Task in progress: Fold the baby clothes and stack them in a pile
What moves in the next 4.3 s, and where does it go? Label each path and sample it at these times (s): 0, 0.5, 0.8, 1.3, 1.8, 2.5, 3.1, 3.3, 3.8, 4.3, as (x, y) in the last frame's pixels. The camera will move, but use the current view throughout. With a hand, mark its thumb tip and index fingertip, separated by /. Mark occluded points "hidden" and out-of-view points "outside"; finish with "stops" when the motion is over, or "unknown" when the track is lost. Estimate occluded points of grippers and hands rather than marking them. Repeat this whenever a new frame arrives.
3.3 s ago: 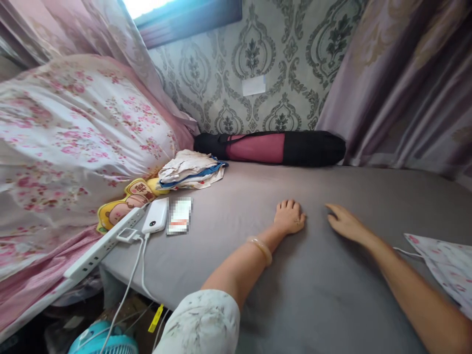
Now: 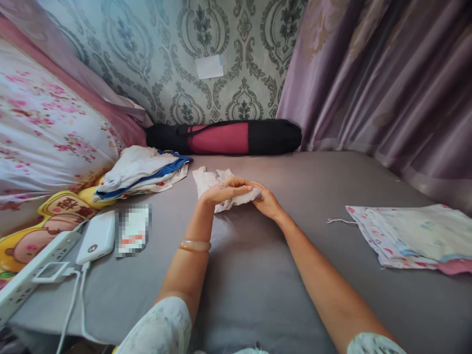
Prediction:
white patterned long-sleeve baby shirt: (227, 193) (249, 189) (260, 198) (259, 197) (259, 196) (259, 202) (256, 221) (255, 215) (263, 161) (261, 191)
left hand: (253, 189)/(254, 194) (242, 196)/(253, 182) (254, 194)/(255, 190) (256, 186)/(257, 185) (244, 197)/(241, 195) (229, 185)/(219, 191) (202, 164)/(198, 162) (208, 159)/(202, 160) unknown
right hand: (250, 195)/(244, 185) (285, 176)/(284, 179) (290, 198)/(294, 202) (265, 192)/(267, 194) (272, 186)/(282, 195) (279, 197)/(282, 200) (327, 175)/(319, 170) (306, 164)/(313, 167) (321, 110)/(317, 119) (311, 155)/(313, 162)

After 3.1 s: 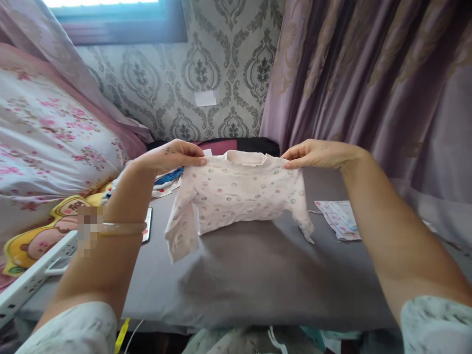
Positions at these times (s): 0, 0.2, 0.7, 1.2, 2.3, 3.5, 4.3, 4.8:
white patterned long-sleeve baby shirt: (241, 192) (241, 193) (247, 163) (244, 177) (249, 178) (245, 231) (241, 219) (240, 213)
right hand: (283, 167)/(281, 166) (274, 163)/(280, 166) (279, 130)/(279, 136) (275, 156)/(278, 161) (284, 150)/(280, 154) (268, 165)/(269, 169) (256, 184)/(258, 185) (256, 180)/(258, 181)

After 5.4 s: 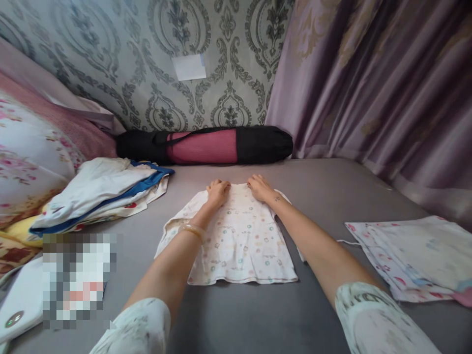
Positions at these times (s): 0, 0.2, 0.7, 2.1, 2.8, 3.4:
white patterned long-sleeve baby shirt: (240, 233) (240, 233) (244, 228) (235, 220) (232, 218) (245, 229)
left hand: (228, 187)/(230, 186) (226, 187)/(225, 184) (235, 190)/(235, 182) (280, 205)/(277, 196) (280, 205)/(276, 194) (272, 196)/(268, 189)
right hand: (250, 184)/(248, 185) (250, 185)/(251, 184) (296, 201)/(297, 201) unknown

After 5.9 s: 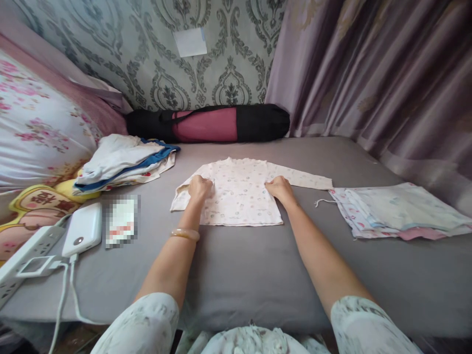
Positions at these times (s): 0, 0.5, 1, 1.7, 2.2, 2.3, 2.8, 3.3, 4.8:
left hand: (207, 183)/(207, 184) (220, 184)/(219, 180) (225, 186)/(225, 179) (187, 195)/(179, 196) (160, 186)/(168, 183) (159, 190)/(166, 186) (160, 182)/(156, 183) (158, 175)/(158, 172) (184, 176)/(183, 175)
right hand: (267, 184)/(269, 188) (262, 181)/(260, 175) (248, 187)/(256, 177) (209, 170)/(207, 165) (205, 173)/(207, 166) (205, 173)/(207, 167) (205, 173)/(207, 167) (203, 174)/(206, 167) (219, 167)/(225, 160)

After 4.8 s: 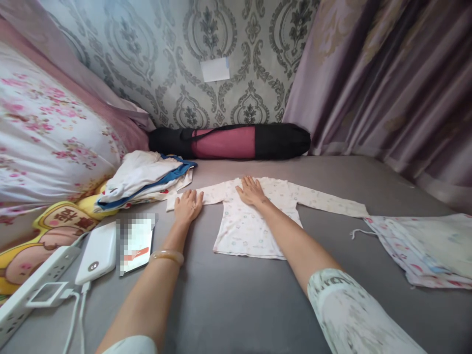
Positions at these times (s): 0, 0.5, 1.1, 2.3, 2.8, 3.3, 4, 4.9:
white patterned long-sleeve baby shirt: (254, 217) (256, 216) (256, 216) (257, 214) (257, 214) (260, 217) (265, 220) (266, 221)
left hand: (201, 194)/(199, 193) (202, 196)/(197, 192) (201, 195)/(197, 191) (253, 230)/(251, 213) (254, 230)/(252, 214) (258, 205)/(254, 211) (294, 198)/(288, 185) (283, 189)/(278, 179)
right hand: (237, 186)/(242, 178) (250, 184)/(253, 176) (266, 191)/(268, 181) (345, 205)/(336, 200) (344, 193)/(341, 189) (319, 168)/(324, 167) (345, 166)/(344, 160) (299, 160)/(299, 158)

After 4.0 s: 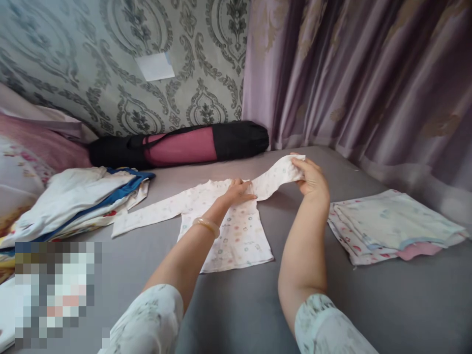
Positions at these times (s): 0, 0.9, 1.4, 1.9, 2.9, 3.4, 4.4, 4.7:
white patterned long-sleeve baby shirt: (230, 224) (230, 226) (220, 225) (224, 225) (223, 224) (225, 224) (219, 224) (219, 224)
left hand: (256, 197)/(252, 183) (243, 190)/(240, 180) (199, 190)/(201, 194) unknown
right hand: (291, 162)/(292, 155) (250, 160)/(251, 157) (215, 181)/(214, 183) (222, 180)/(220, 183) (232, 190)/(245, 182) (234, 188)/(245, 180) (223, 192)/(229, 183) (214, 193)/(221, 183)

